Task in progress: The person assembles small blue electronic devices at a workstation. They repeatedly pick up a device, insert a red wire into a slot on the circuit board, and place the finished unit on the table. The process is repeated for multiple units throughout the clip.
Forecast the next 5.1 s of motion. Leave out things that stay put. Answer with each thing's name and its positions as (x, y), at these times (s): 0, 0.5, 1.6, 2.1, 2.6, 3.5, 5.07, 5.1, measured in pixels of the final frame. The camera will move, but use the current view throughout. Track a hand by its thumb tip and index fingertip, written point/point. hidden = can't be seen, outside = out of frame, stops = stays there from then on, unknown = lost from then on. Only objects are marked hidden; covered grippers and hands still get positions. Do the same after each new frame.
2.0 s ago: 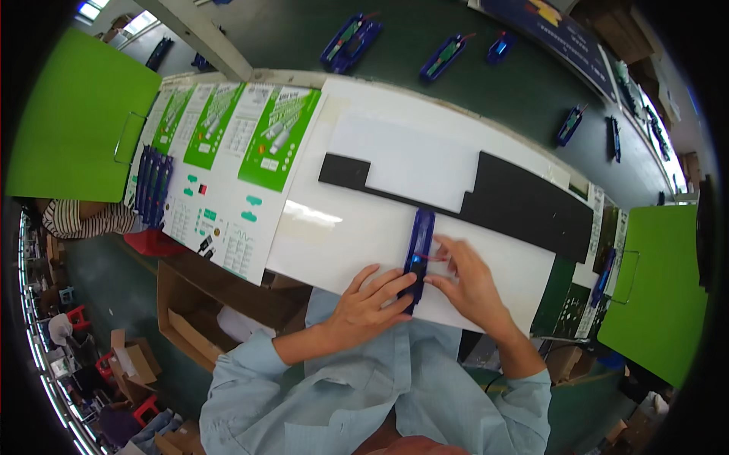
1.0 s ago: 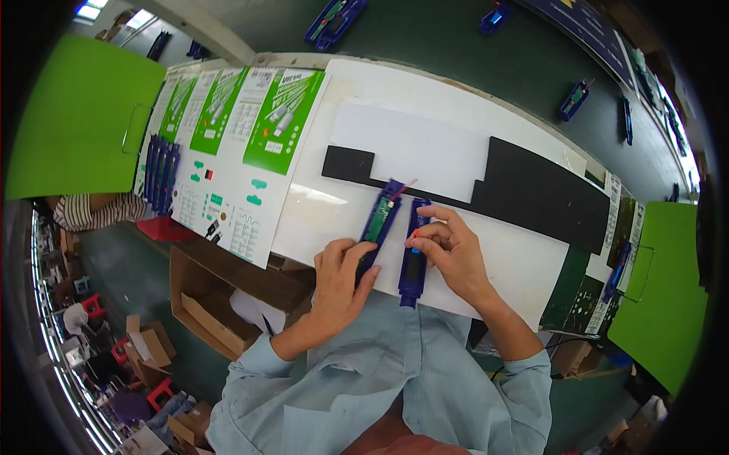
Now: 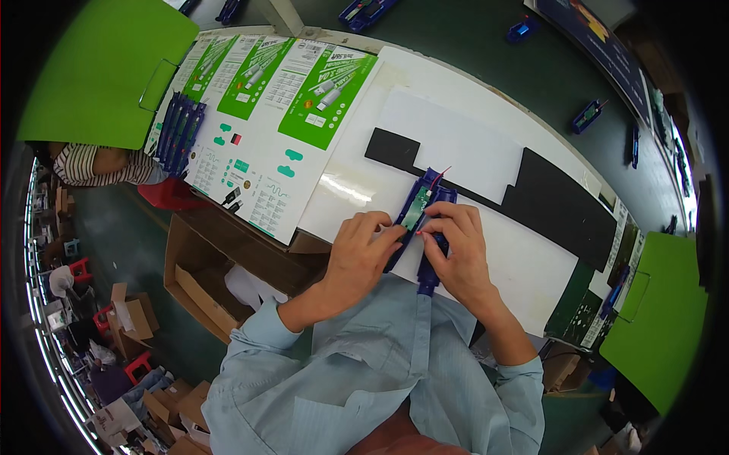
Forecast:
blue casing half with battery: (436, 241) (406, 243) (389, 234) (391, 235) (434, 235) (458, 19) stops
blue casing half with circuit board: (410, 217) (406, 222) (401, 221) (401, 221) (418, 213) (481, 11) stops
blue casing half with battery: (518, 31) (518, 31) (518, 31) (518, 31) (518, 31) outside (459, 251) (459, 251)
blue casing half with circuit board: (585, 116) (585, 116) (585, 116) (585, 116) (585, 116) (585, 116) (449, 248) (448, 242)
black foam sheet on white backing: (510, 191) (510, 191) (510, 191) (510, 191) (510, 191) hidden (491, 171) (493, 170)
left hand: (396, 245)/(400, 229) (401, 251)/(405, 238) (397, 286)/(397, 259) (395, 285)/(397, 257) (386, 279)/(392, 255) (464, 12)/outside (426, 262)/(439, 219) (422, 250)/(436, 205)
right hand: (426, 237)/(430, 230) (416, 232)/(418, 227) (415, 239)/(414, 233) (413, 241)/(412, 230) (410, 274)/(428, 224) (564, 61)/(569, 56) (588, 231)/(611, 237) (588, 232)/(612, 237)

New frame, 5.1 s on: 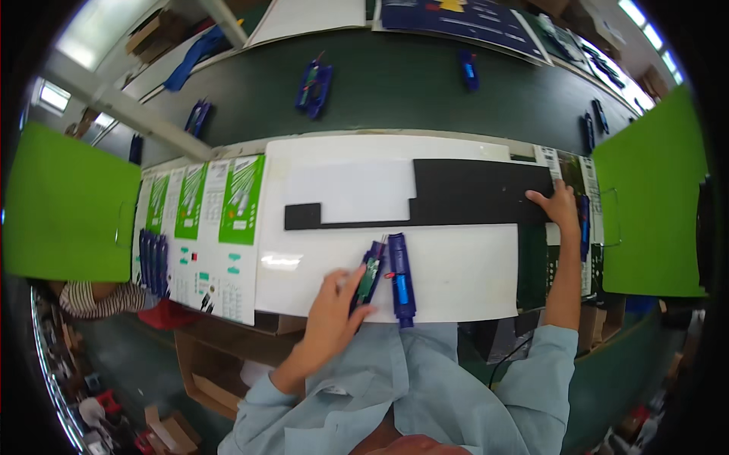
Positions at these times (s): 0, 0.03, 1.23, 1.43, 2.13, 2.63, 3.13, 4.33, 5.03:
blue casing half with circuit board: (367, 282) (364, 277) (364, 277) (364, 277) (372, 268) (374, 267) (375, 268) (368, 273) (370, 271)
black foam sheet on white backing: (419, 193) (421, 192) (453, 165) (457, 166) (448, 160) stops
small black foam pad: hidden hidden hidden (363, 171) (406, 286) (396, 291) (397, 293) hidden hidden
left hand: (363, 301)/(355, 262) (355, 292)/(346, 253) (351, 180)/(342, 154) (355, 185)/(344, 161) (390, 332)/(398, 315) (388, 331)/(401, 317) (386, 332)/(400, 318) (367, 281)/(366, 273) (372, 284)/(369, 277)
right hand: (528, 194)/(557, 183) (529, 194)/(559, 182) (364, 165)/(368, 152) (360, 170)/(367, 161) (410, 278)/(411, 273) (397, 288)/(400, 279) (417, 267)/(418, 248) (380, 283)/(380, 274) (381, 280)/(381, 273)

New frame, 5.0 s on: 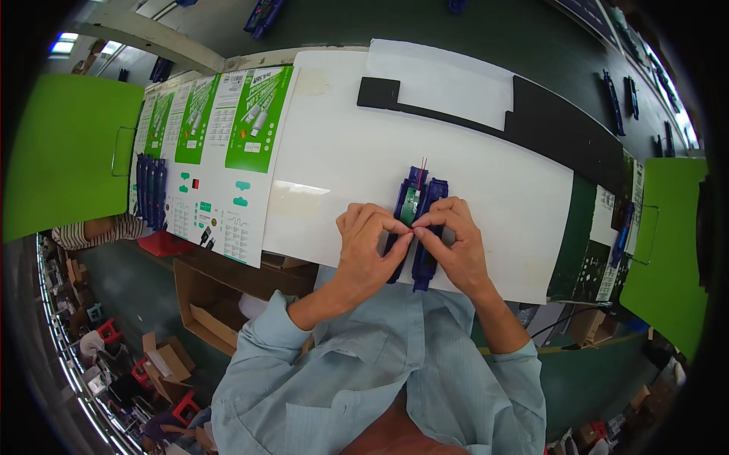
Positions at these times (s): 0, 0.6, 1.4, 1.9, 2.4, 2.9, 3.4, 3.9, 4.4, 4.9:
blue casing half with battery: (429, 234) (431, 235) (435, 236) (436, 236) (434, 238) (427, 236) (446, 18) stops
blue casing half with circuit board: (406, 222) (405, 225) (408, 221) (408, 220) (408, 219) (408, 216) outside outside stops
blue casing half with battery: (456, 6) (456, 6) (456, 6) (456, 6) (456, 6) (456, 6) (456, 6) outside (175, 187) (171, 188)
blue casing half with circuit board: (613, 102) (613, 102) (613, 102) (613, 102) (613, 102) (613, 102) (613, 102) (540, 48) (425, 223) (405, 210)
small black foam pad: hidden hidden hidden hidden hidden (423, 253) (446, 23) stops
left hand: (407, 238)/(406, 229) (397, 250)/(400, 241) (396, 285)/(402, 262) (398, 286)/(402, 263) (396, 284)/(400, 262) (392, 285)/(395, 266) (431, 22)/(427, 8) (353, 10)/outside (176, 207)/(174, 191) (379, 248)/(381, 212)
right hand: (418, 235)/(420, 227) (412, 232)/(414, 227) (416, 237)/(417, 234) (415, 240)/(412, 235) (414, 245)/(409, 238) (418, 269)/(431, 216) (489, 30)/(503, 16) (543, 87)/(555, 59) (424, 242)/(438, 187) (467, 165)/(475, 131)

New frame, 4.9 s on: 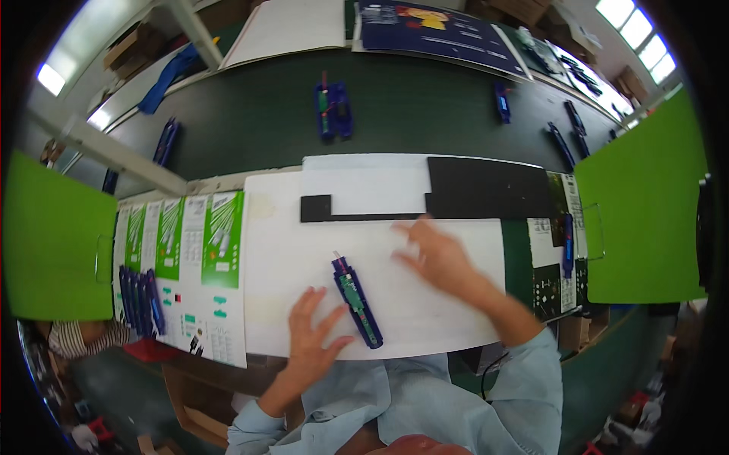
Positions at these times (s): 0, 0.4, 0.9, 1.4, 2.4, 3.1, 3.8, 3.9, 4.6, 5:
blue casing half with battery: (502, 102) (516, 106) (400, 281) (387, 305) (392, 300) (390, 300) (388, 306) stops
small black foam pad: hidden hidden hidden (333, 199) (395, 325) (388, 324) (388, 324) (388, 324) hidden hidden
left hand: (342, 336)/(336, 308) (367, 336)/(369, 316) (364, 331)/(370, 314) (330, 222)/(326, 208) (387, 362)/(393, 347) (388, 361)/(392, 346) (373, 296)/(379, 286) (375, 292)/(380, 284) (363, 330)/(360, 319) (364, 328)/(364, 318)
right hand: (400, 252)/(400, 222) (503, 122)/(510, 108) (407, 332)/(404, 314) (335, 201)/(339, 190) (400, 319)/(402, 313) (405, 294)/(411, 286) (389, 291)/(393, 286) (389, 297)/(392, 293) (378, 315)/(376, 308) (374, 315)/(370, 313)

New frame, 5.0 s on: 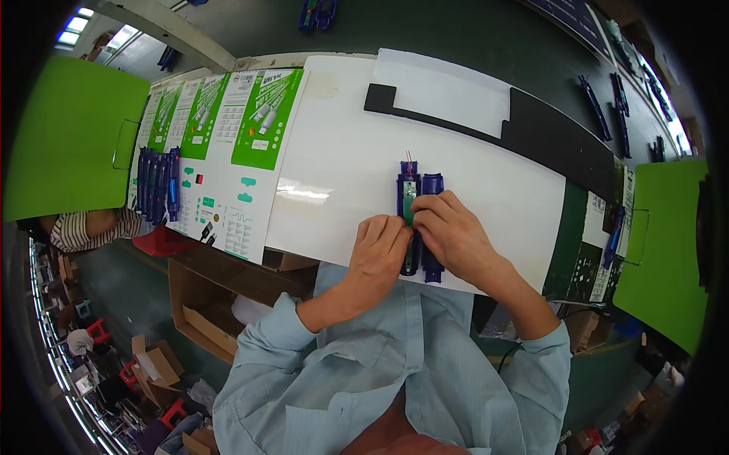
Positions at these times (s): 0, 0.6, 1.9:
left hand: (407, 243)/(410, 231) (410, 282)/(416, 256) (410, 283)/(415, 257)

